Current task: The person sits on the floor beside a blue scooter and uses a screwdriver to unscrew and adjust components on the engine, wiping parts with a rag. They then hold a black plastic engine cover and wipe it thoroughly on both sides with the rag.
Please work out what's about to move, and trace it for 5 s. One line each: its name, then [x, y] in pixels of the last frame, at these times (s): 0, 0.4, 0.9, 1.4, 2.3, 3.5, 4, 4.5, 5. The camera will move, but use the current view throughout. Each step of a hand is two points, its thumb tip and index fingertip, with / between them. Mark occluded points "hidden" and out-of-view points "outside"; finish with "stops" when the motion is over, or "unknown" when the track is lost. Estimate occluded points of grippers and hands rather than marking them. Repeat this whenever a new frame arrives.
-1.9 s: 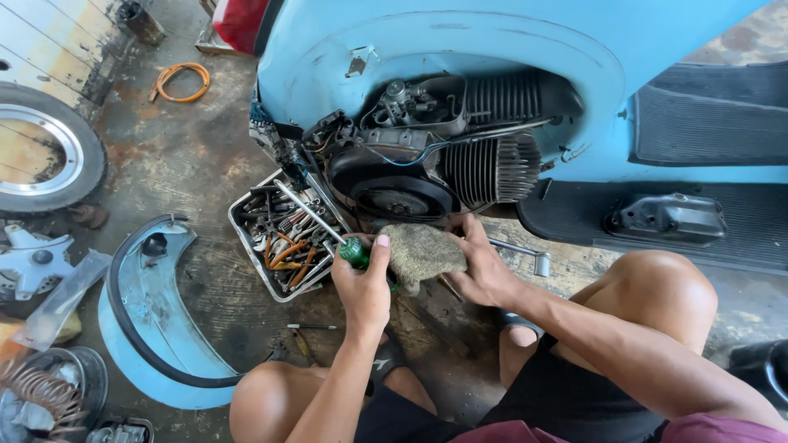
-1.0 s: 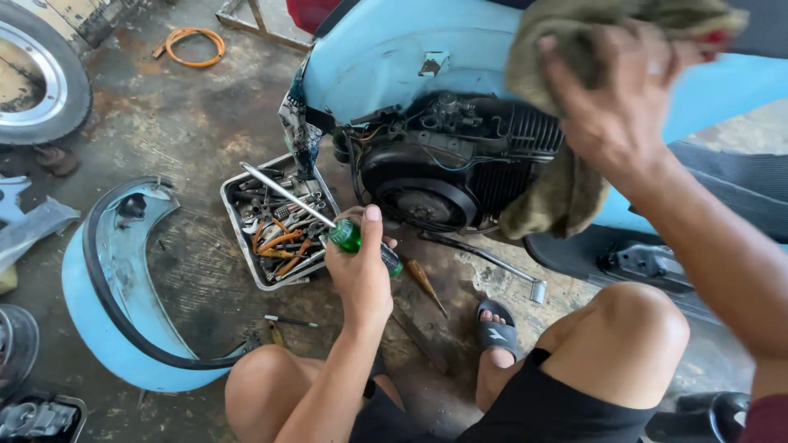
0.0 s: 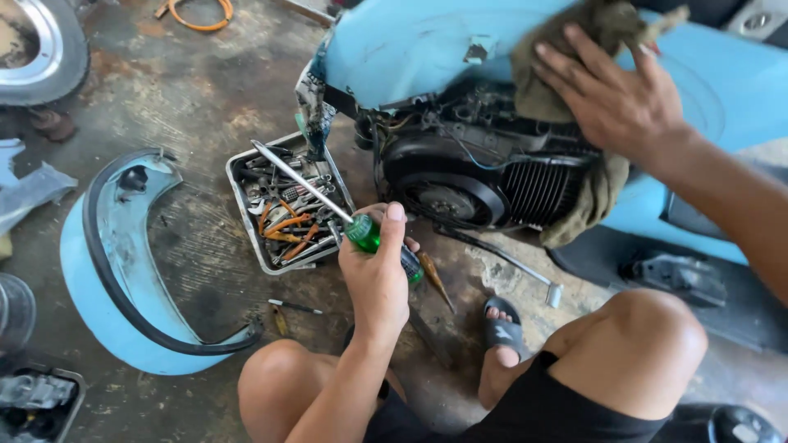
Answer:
olive-green rag: [566, 96] [562, 99] [560, 93] [575, 194] [488, 264] [506, 269] [478, 250] [414, 35] [430, 80]
green-handled screwdriver: [352, 223] [364, 225] [357, 224] [403, 231] [530, 290] [541, 308] [526, 305] [503, 315] [501, 310]
left hand: [395, 214]/[397, 220] [407, 217]/[407, 223] [399, 218]/[398, 222] [425, 237]/[442, 229] [493, 317]/[491, 292] [513, 293]/[509, 266] [479, 258]/[476, 234] [423, 23]/[409, 8] [438, 69]/[420, 51]
right hand: [575, 84]/[541, 60] [583, 95]/[529, 84] [598, 99]/[539, 92] [600, 182]/[617, 160] [529, 259]/[501, 247] [542, 286]/[507, 272] [513, 287]/[493, 258] [494, 304]/[467, 288] [490, 298]/[465, 290]

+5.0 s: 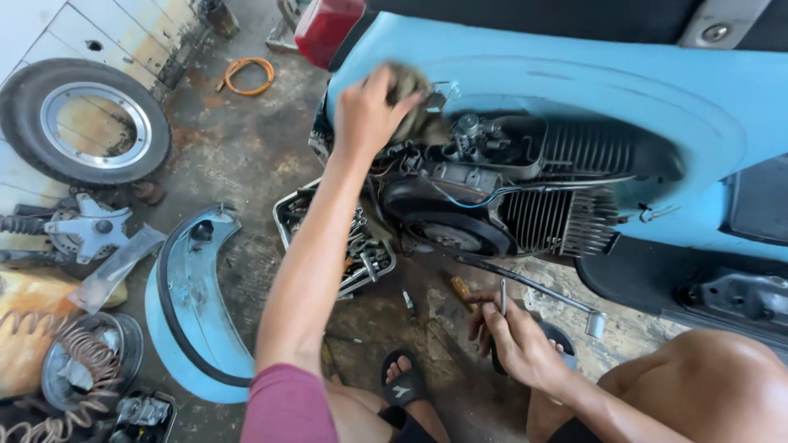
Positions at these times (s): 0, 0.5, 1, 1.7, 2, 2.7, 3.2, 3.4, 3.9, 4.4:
olive-green rag: [410, 105] [429, 104] [423, 113] [410, 105] [396, 104] [401, 110] [423, 106] [442, 100] [410, 114] [400, 123]
green-handled screwdriver: [502, 320] [514, 150] [541, 133] [536, 153] [545, 149] [568, 156] [558, 162] [557, 159] [553, 162] [544, 166]
left hand: [418, 93]/[395, 81] [431, 99]/[402, 83] [429, 107]/[389, 90] [413, 93]/[381, 79] [406, 120]/[380, 81] [411, 119]/[397, 98] [392, 108]/[429, 104] [413, 100]/[458, 88] [379, 118]/[420, 114] [375, 129]/[409, 130]
right hand: [489, 309]/[467, 301] [529, 164]/[500, 113] [539, 157]/[548, 97] [535, 177]/[540, 118] [543, 174]/[551, 116] [562, 184]/[573, 117] [551, 190]/[563, 125] [556, 187]/[564, 125] [548, 192]/[556, 125] [543, 193]/[546, 129]

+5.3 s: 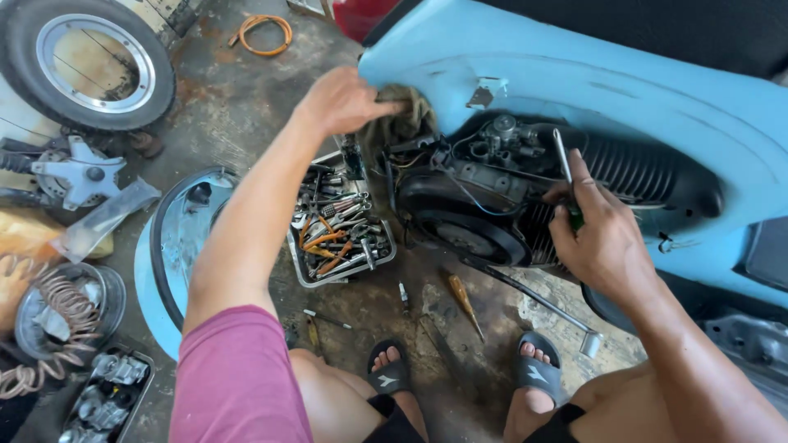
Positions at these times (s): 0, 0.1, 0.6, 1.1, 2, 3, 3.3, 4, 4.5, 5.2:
olive-green rag: [396, 117] [386, 140] [404, 118] [372, 188] [368, 291] [397, 285] [402, 286] [466, 300] [523, 301] [583, 357]
green-handled screwdriver: [570, 187] [565, 187] [547, 188] [569, 188] [442, 350] [459, 354] [551, 389] stops
left hand: [379, 104]/[401, 101] [389, 126]/[378, 116] [376, 113]/[405, 98] [356, 179]/[353, 167] [341, 257]/[345, 237] [350, 234]/[356, 235] [384, 254]/[383, 251] [471, 307]/[460, 268] [510, 305]/[508, 257] [585, 362]/[593, 317]
right hand: [564, 213]/[575, 152] [558, 213]/[566, 154] [538, 213]/[542, 152] [545, 214]/[550, 153] [414, 305]/[418, 285] [432, 310]/[440, 309] [436, 267]/[410, 263] [480, 272]/[454, 285] [542, 314]/[512, 313] [607, 405]/[607, 367]

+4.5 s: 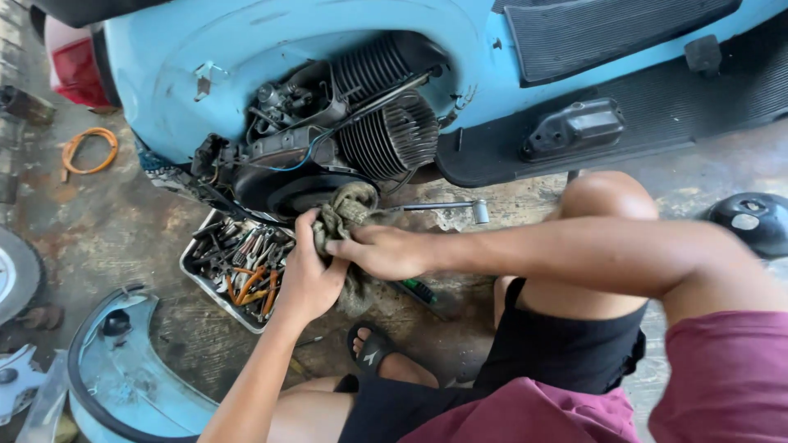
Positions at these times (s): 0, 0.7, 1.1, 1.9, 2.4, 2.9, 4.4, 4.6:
olive-green rag: [345, 240] [427, 248] [442, 241] [448, 242] [449, 241] [446, 237] [453, 230] [453, 228]
black plastic engine cover: [574, 129] [574, 129] [574, 129] [574, 129] [574, 129] [574, 129] [611, 92] [620, 94]
left hand: [343, 249]/[322, 215] [425, 251]/[421, 213] [438, 242]/[430, 208] [448, 244]/[437, 210] [446, 245]/[435, 208] [445, 242]/[432, 205] [449, 232]/[439, 193] [449, 231]/[438, 191]
right hand: [328, 241]/[350, 254] [476, 270]/[469, 242] [489, 263]/[477, 238] [493, 266]/[485, 238] [494, 260]/[485, 235] [491, 261]/[480, 237] [634, 138]/[620, 79] [654, 116]/[637, 112]

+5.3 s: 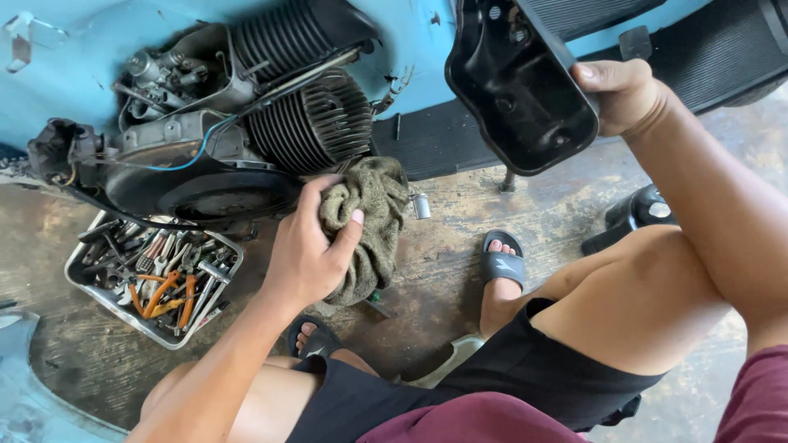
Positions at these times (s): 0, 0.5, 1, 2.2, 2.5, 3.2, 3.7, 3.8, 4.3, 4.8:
olive-green rag: [367, 224] [346, 198] [320, 222] [291, 202] [315, 168] [277, 176] [288, 185] [286, 181] [297, 162] [308, 172]
black plastic engine cover: [520, 84] [434, 114] [408, 132] [383, 157] [362, 199] [281, 251] [288, 248] [293, 234] [326, 205] [321, 216]
left hand: [355, 220]/[337, 181] [337, 193]/[308, 150] [294, 205]/[294, 187] [289, 214]/[236, 170] [350, 201]/[293, 144] [340, 205]/[222, 105] [339, 215]/[244, 104] [342, 221]/[258, 114] [327, 179]/[268, 141] [358, 201]/[284, 116]
right hand: [581, 77]/[588, 98] [498, 113]/[487, 134] [479, 124]/[462, 145] [457, 140]/[441, 156] [425, 164]/[409, 179] [359, 194]/[351, 211] [352, 203]/[348, 224] [354, 201]/[350, 221] [368, 208]/[360, 209] [354, 214]/[348, 212]

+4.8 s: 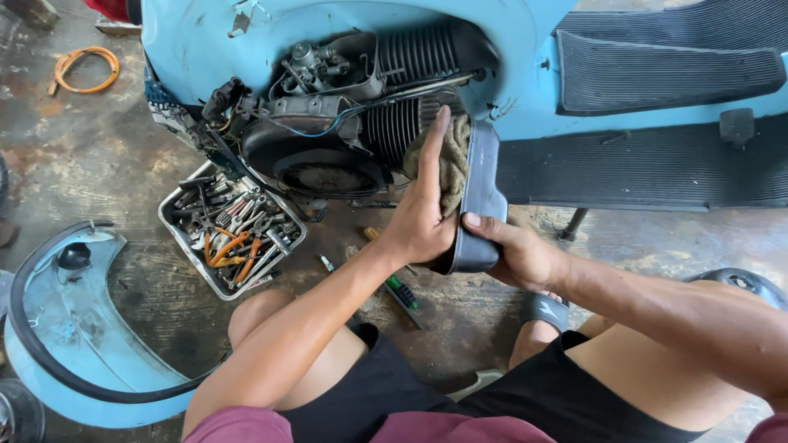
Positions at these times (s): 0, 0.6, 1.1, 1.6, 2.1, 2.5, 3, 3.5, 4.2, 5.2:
olive-green rag: [443, 166] [448, 171] [459, 179] [442, 205] [401, 255] [381, 311] [346, 304] [361, 238] [377, 234] [360, 225]
black plastic engine cover: [474, 197] [486, 194] [498, 162] [519, 179] [495, 162] [371, 233] [313, 245] [293, 256] [284, 252] [312, 244]
left hand: [468, 204]/[443, 117] [460, 213]/[459, 124] [465, 192]/[458, 99] [421, 187]/[437, 145] [440, 234]/[413, 185] [388, 297]/[386, 267] [336, 304]/[328, 283] [318, 307]/[302, 260] [280, 286]/[278, 238] [338, 260]/[348, 232]
right hand: [467, 212]/[453, 211] [481, 215]/[467, 213] [498, 185]/[486, 187] [545, 184]/[523, 189] [547, 186]/[511, 170] [409, 190]/[382, 194] [367, 222]/[348, 210] [336, 224]/[319, 205] [383, 222]/[373, 194] [326, 261]/[300, 212]

